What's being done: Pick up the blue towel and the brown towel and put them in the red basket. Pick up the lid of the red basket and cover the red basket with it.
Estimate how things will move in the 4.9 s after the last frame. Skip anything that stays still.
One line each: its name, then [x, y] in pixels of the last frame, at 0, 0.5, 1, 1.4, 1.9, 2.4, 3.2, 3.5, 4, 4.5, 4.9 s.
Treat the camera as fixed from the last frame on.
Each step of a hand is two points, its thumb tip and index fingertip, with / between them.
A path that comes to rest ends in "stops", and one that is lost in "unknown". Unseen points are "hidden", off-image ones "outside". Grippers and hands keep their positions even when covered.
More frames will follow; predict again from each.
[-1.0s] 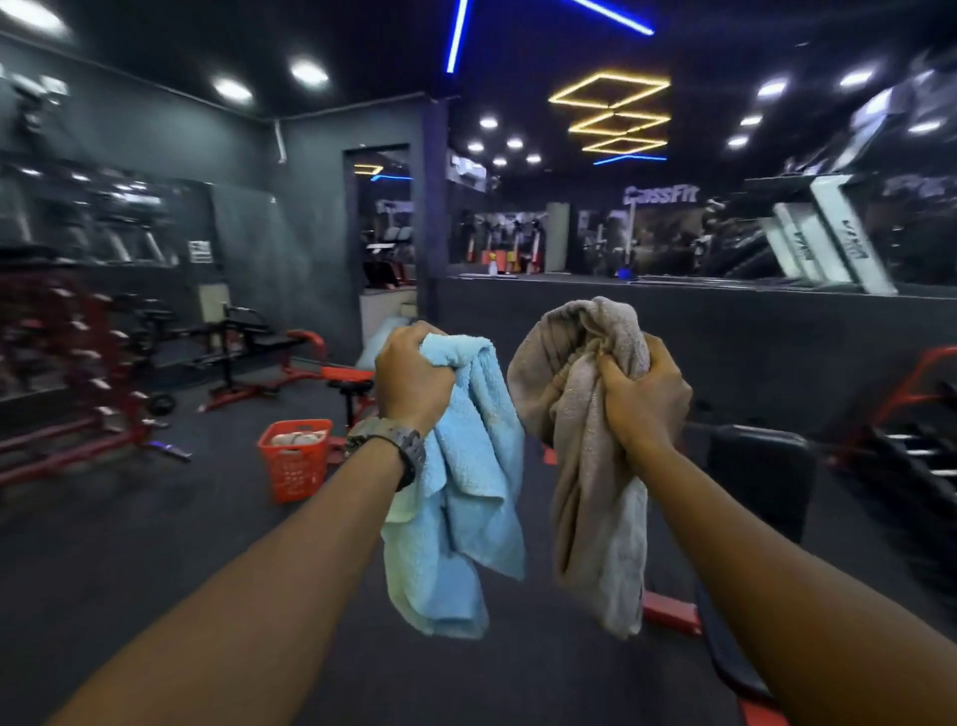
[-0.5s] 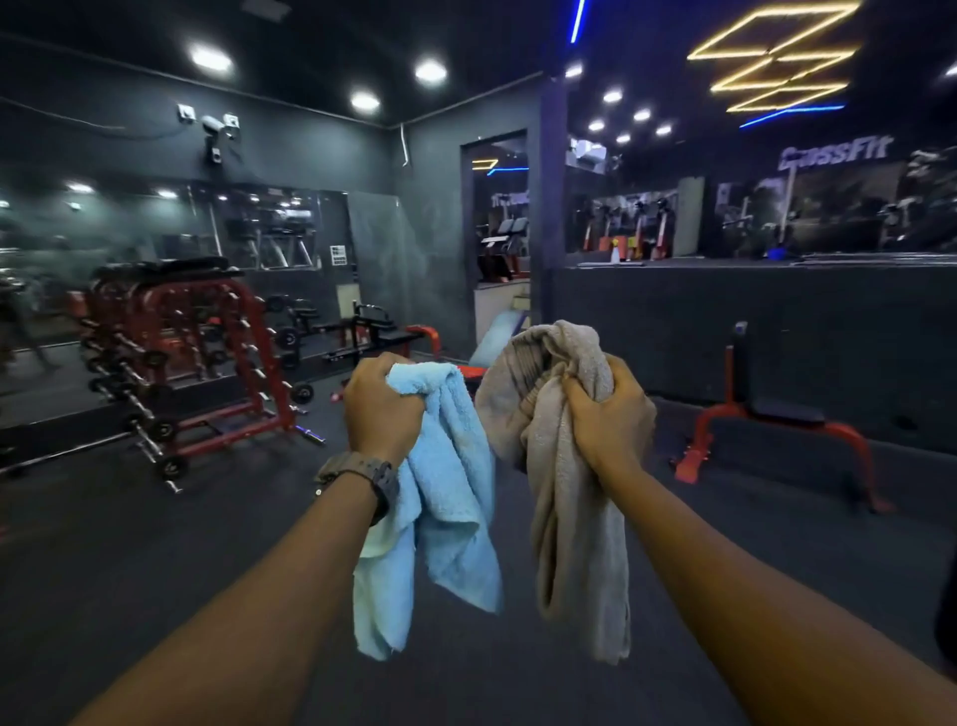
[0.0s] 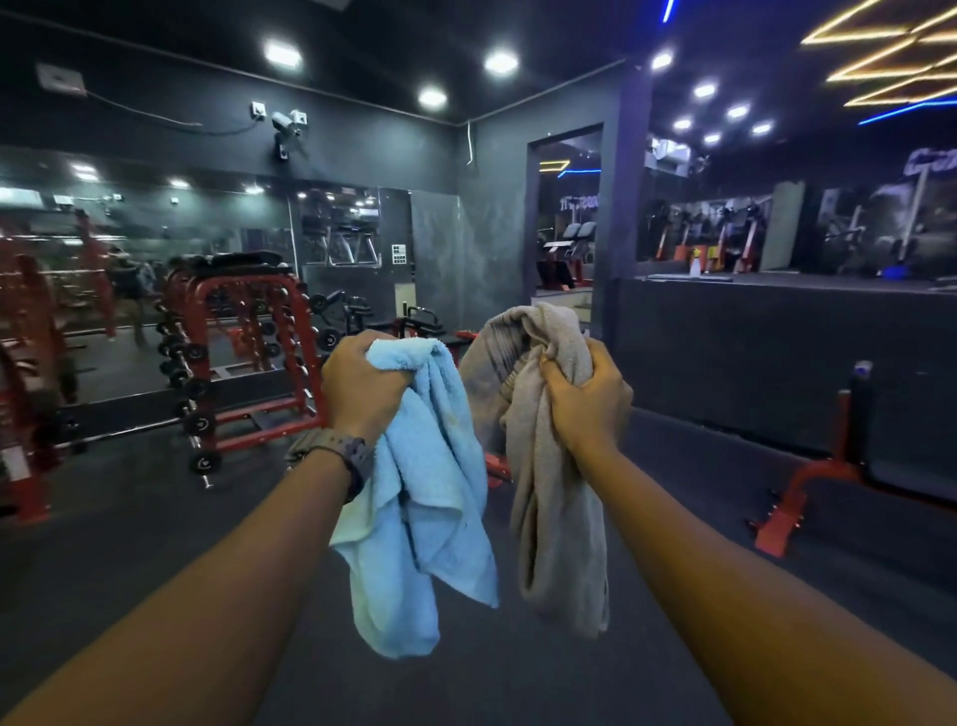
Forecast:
light blue towel: [419, 486] [427, 361] [456, 333] [449, 335] [444, 341] [448, 363] [440, 433] [434, 459] [435, 467] [434, 445] [434, 445]
brown towel: [546, 449] [512, 340] [507, 322] [484, 329] [470, 338] [462, 360] [446, 427] [447, 451] [448, 459] [446, 442] [446, 442]
left hand: [405, 366]/[400, 349] [423, 288]/[417, 275] [452, 281]/[449, 273] [443, 298]/[442, 293] [442, 314]/[440, 311] [443, 344]/[441, 342] [447, 425]/[431, 425] [457, 455]/[438, 452] [453, 461]/[436, 461] [426, 334]/[427, 334] [450, 302]/[450, 303]
right hand: [547, 350]/[562, 336] [512, 279]/[523, 268] [506, 276]/[514, 270] [481, 291]/[487, 288] [467, 308]/[472, 304] [457, 339]/[459, 337] [446, 420]/[443, 418] [450, 455]/[440, 448] [450, 461]/[440, 457] [435, 336]/[440, 340] [470, 299]/[470, 304]

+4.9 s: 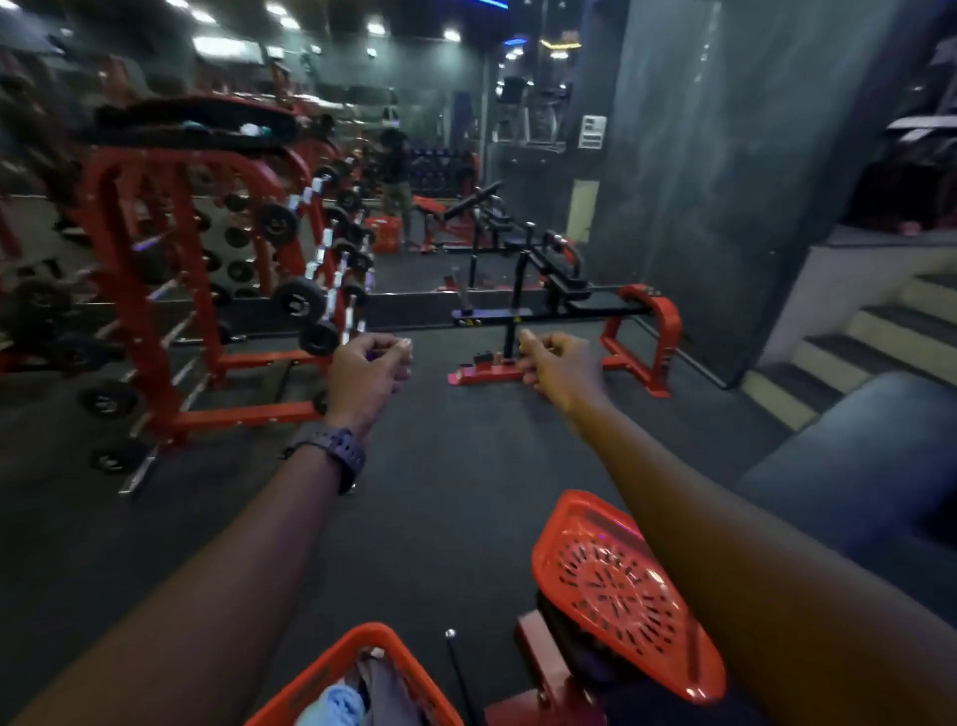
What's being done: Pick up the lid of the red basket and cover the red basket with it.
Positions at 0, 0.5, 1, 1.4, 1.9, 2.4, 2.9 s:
red perforated basket lid: [624, 593] [624, 593] [599, 593] [560, 517] [353, 628] outside outside
left hand: [406, 344]/[409, 352] [616, 555]/[614, 554] [647, 656]/[644, 651] [582, 505]/[582, 505] [126, 686]/[173, 677] outside outside
right hand: [526, 337]/[521, 359] [697, 541]/[697, 561] [715, 643]/[711, 639] [637, 474]/[638, 483] [403, 501]/[398, 536] [377, 642]/[389, 647] [382, 664]/[397, 659]

